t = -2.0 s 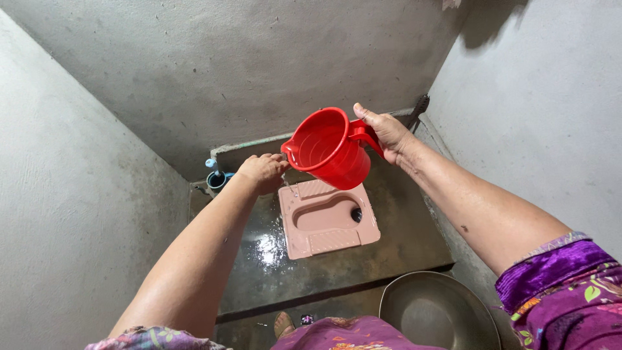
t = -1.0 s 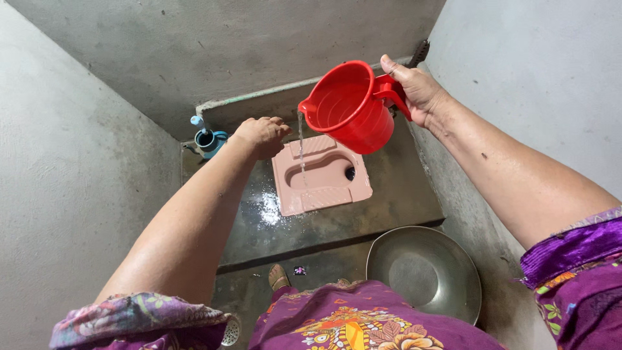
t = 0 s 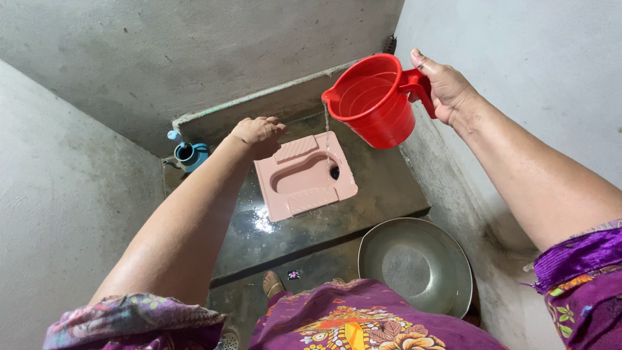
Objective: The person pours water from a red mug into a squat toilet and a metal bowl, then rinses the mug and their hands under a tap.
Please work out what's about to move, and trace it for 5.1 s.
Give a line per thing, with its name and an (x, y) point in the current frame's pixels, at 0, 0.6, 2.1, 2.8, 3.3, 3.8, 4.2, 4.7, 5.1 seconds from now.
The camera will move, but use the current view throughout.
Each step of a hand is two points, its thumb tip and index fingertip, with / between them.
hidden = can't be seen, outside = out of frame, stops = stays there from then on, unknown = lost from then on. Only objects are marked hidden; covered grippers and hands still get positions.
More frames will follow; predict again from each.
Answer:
red plastic mug: (374, 101) (406, 94) (440, 52) (398, 32) (360, 37) (329, 45) (319, 65) (317, 85) (323, 91)
left hand: (276, 147)/(285, 131) (281, 146)/(291, 128) (262, 147)/(275, 134) (244, 153)/(255, 140) (233, 159)/(241, 144) (232, 160)/(237, 144) (229, 160)/(239, 142) (235, 159)/(244, 142) (251, 159)/(258, 142)
right hand: (415, 50)/(407, 72) (451, 43)/(441, 68) (464, 12)/(463, 19) outside outside (335, 12)/(336, 18) (326, 38)/(328, 45) (323, 65)/(324, 67) (323, 75)/(327, 75)

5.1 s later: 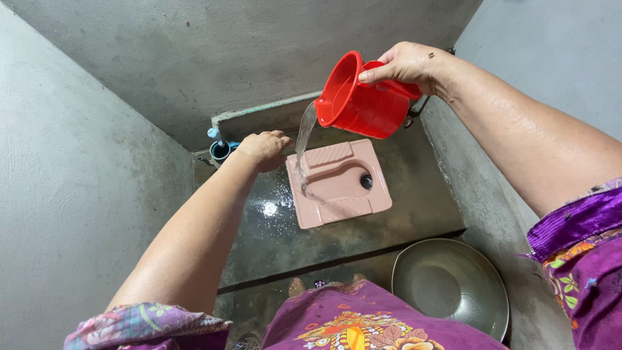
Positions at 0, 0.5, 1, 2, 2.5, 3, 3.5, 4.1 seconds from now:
red plastic mug: (363, 97) (374, 90) (379, 84) (383, 75) (381, 72) (380, 59) (384, 38) (392, 57)
left hand: (282, 160)/(290, 143) (305, 145)/(313, 128) (321, 139)/(330, 121) (328, 132)/(336, 113) (328, 131)/(336, 112) (320, 136)/(332, 112) stops
right hand: (364, 81)/(367, 81) (374, 78)/(375, 78) (376, 78)/(380, 69) (380, 77)/(390, 53) (377, 74)/(385, 48) (380, 76)/(392, 52) (390, 80)/(403, 53) (393, 95)/(403, 72)

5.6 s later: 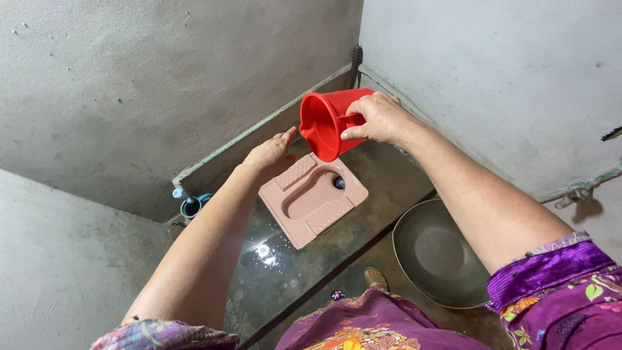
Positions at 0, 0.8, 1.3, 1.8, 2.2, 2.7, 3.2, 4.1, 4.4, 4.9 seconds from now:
red plastic mug: (334, 123) (401, 167) (489, 226) (500, 279) (470, 246) (458, 233) (451, 237) (461, 265) (478, 261) (515, 227)
left hand: (295, 160)/(292, 127) (361, 170)/(361, 143) (447, 204)/(444, 193) (478, 256)/(474, 249) (452, 237)/(448, 235) (438, 231)/(437, 228) (427, 236)/(427, 237) (445, 249)/(443, 249) (461, 246)/(452, 241) (483, 214)/(484, 214)
right hand: (345, 139)/(350, 118) (428, 184)/(432, 176) (539, 259)/(541, 235) (519, 303)/(540, 279) (477, 265)/(494, 249) (459, 255)/(477, 241) (453, 257)/(466, 246) (478, 270)/(479, 267) (500, 267)/(499, 262) (557, 217)/(549, 217)

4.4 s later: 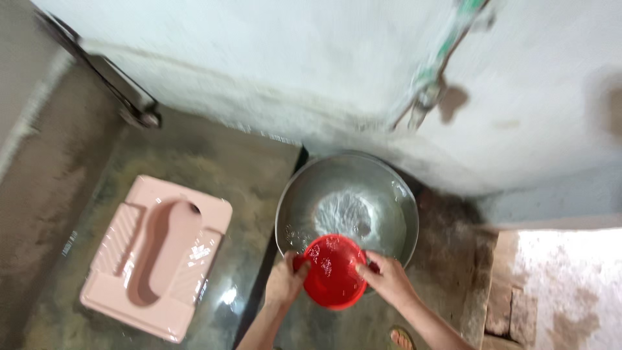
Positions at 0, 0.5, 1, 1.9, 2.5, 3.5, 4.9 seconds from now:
red plastic mug: (332, 271) (294, 281) outside hidden hidden hidden hidden
left hand: (306, 262)/(297, 257) (236, 288)/(243, 279) outside unknown
right hand: (357, 268)/(356, 256) (339, 235)/(339, 223) unknown

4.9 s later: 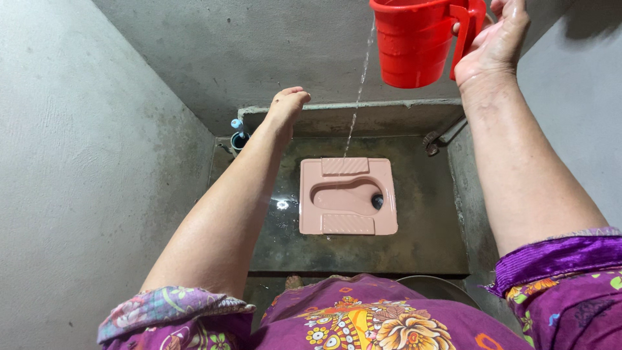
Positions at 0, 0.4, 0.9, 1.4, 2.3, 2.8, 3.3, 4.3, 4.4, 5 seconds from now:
red plastic mug: (416, 39) (416, 36) (420, 34) (424, 33) (414, 32) (406, 32) (397, 33) (363, 37) (363, 36) (380, 34)
left hand: (309, 97)/(303, 88) (308, 100)/(302, 92) (308, 105)/(302, 96) (311, 106)/(306, 97) (307, 109)/(301, 102) (304, 111)/(297, 104) (302, 113)/(295, 105) (293, 116)/(287, 109) (293, 117)/(287, 109) (297, 118)/(293, 111)
right hand: outside/(500, 11) outside outside outside outside outside outside outside outside outside

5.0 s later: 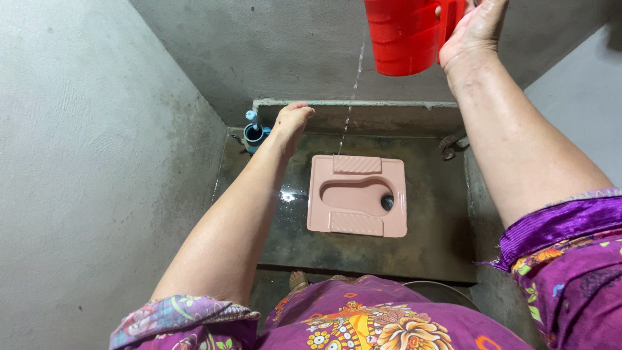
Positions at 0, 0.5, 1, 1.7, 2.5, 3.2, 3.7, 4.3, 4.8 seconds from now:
red plastic mug: (405, 30) (425, 29) (448, 33) (487, 39) (515, 50) (488, 44) (459, 43) (425, 48) (399, 60)
left hand: (312, 111)/(309, 104) (319, 111)/(314, 104) (329, 113)/(325, 104) (344, 114)/(340, 106) (359, 115)/(355, 107) (350, 115)/(346, 107) (338, 116)/(333, 108) (323, 119)/(318, 111) (315, 122)/(311, 114)
right hand: outside outside outside outside outside outside/(563, 1) outside outside (476, 13)/(462, 13)

